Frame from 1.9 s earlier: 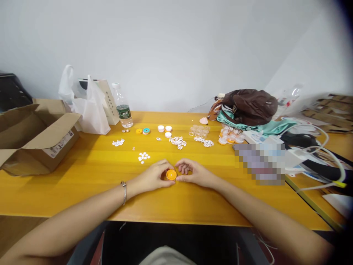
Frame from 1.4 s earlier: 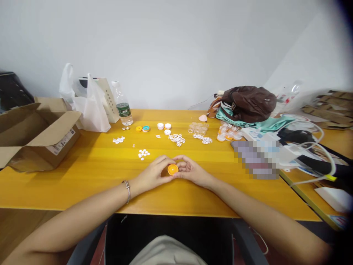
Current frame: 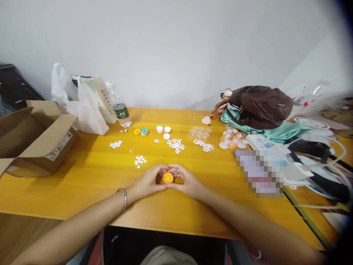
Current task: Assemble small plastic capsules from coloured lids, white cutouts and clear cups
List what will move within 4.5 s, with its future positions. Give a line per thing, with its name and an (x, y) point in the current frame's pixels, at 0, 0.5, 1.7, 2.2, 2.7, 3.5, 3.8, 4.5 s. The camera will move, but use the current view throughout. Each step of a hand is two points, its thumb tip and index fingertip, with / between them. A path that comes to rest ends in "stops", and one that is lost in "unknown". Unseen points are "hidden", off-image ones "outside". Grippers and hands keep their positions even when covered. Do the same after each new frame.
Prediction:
orange round lid: (168, 178) (166, 180) (165, 186) stops
white perforated cutout: (157, 141) (157, 141) (157, 141) (158, 152) (161, 169) (169, 179) (168, 179) (168, 175)
left hand: (168, 186)/(169, 172) (167, 187)/(169, 173) (155, 156)/(156, 151) (157, 145)/(158, 148) (160, 175)/(165, 169) (164, 183)/(174, 175) (165, 183)/(175, 175) (169, 180)/(168, 177)
right hand: (168, 187)/(167, 168) (168, 187)/(167, 170) (201, 154)/(202, 156) (167, 178)/(167, 176) (170, 181)/(167, 177) (172, 179)/(171, 177) stops

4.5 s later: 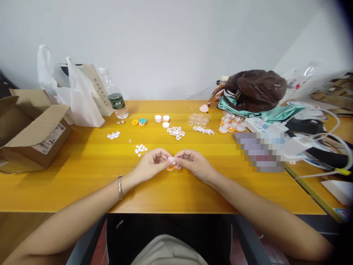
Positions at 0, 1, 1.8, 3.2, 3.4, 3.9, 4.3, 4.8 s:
left hand: (173, 161)/(172, 159) (168, 148)/(172, 144) (173, 138)/(174, 138) (168, 155)/(176, 150) (168, 157)/(177, 151) (165, 157)/(173, 153) (163, 158)/(172, 155) (168, 162)/(174, 157)
right hand: (174, 160)/(174, 160) (177, 160)/(178, 155) (174, 164)/(175, 155) (173, 162)/(173, 151) (174, 161)/(173, 152) (173, 162)/(172, 154) (174, 162)/(172, 155) (173, 162)/(172, 157)

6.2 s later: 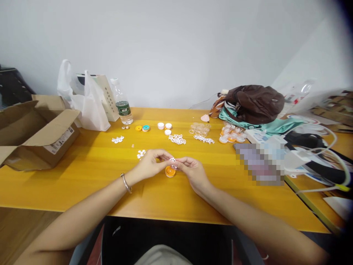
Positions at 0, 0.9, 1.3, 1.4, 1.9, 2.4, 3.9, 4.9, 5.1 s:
white round base: (170, 175) hidden hidden hidden hidden hidden (170, 162) (173, 169) (170, 172)
orange round lid: (170, 172) (171, 173) (171, 173) (171, 172) (171, 172) (171, 172) (169, 157) (175, 164) (171, 168)
white perforated cutout: (173, 160) (171, 168) (170, 170) (171, 169) (171, 168) (171, 168) (167, 152) (174, 156) (171, 159)
white perforated cutout: (173, 160) (171, 168) (170, 170) (171, 169) (171, 168) (171, 168) (167, 152) (174, 156) (171, 159)
clear plastic cup: hidden hidden hidden hidden hidden hidden (162, 142) (174, 154) (171, 157)
left hand: (174, 162)/(173, 161) (171, 169)/(174, 169) (171, 170)/(172, 171) (171, 170)/(173, 171) (168, 178)/(169, 166) (169, 164)/(170, 159) (161, 144)/(163, 135) (171, 153)/(175, 149) (167, 153)/(173, 151)
right hand: (175, 163)/(175, 162) (170, 178)/(169, 169) (169, 179)/(169, 169) (170, 178)/(169, 169) (170, 178)/(169, 168) (171, 177)/(170, 168) (167, 165)/(164, 156) (174, 169)/(171, 167) (172, 170)/(168, 169)

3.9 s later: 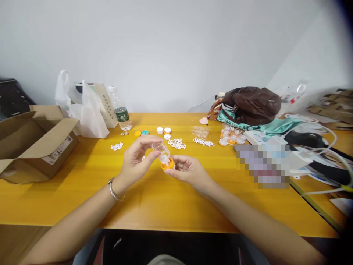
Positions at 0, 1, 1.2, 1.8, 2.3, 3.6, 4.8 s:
white round base: (169, 169) (173, 178) (170, 181) (170, 178) (169, 177) (170, 173) (170, 180)
orange round lid: (168, 165) (174, 173) (170, 177) (170, 174) (170, 172) (171, 169) (171, 175)
white perforated cutout: (165, 159) (173, 163) (170, 166) (169, 163) (169, 162) (170, 161) (170, 166)
white perforated cutout: (165, 159) (173, 163) (170, 166) (169, 163) (169, 162) (170, 161) (170, 166)
clear plastic cup: (160, 149) (173, 161) (170, 165) (169, 163) (168, 162) (170, 160) (170, 166)
left hand: (159, 152)/(161, 142) (170, 161)/(174, 156) (166, 161)/(172, 158) (164, 161)/(167, 158) (164, 163)/(170, 145) (165, 160)/(169, 148) (169, 166)/(173, 152)
right hand: (166, 172)/(163, 163) (174, 178)/(170, 174) (171, 178)/(168, 177) (172, 176)/(168, 174) (171, 175)/(168, 173) (171, 172)/(168, 171) (169, 179)/(167, 173)

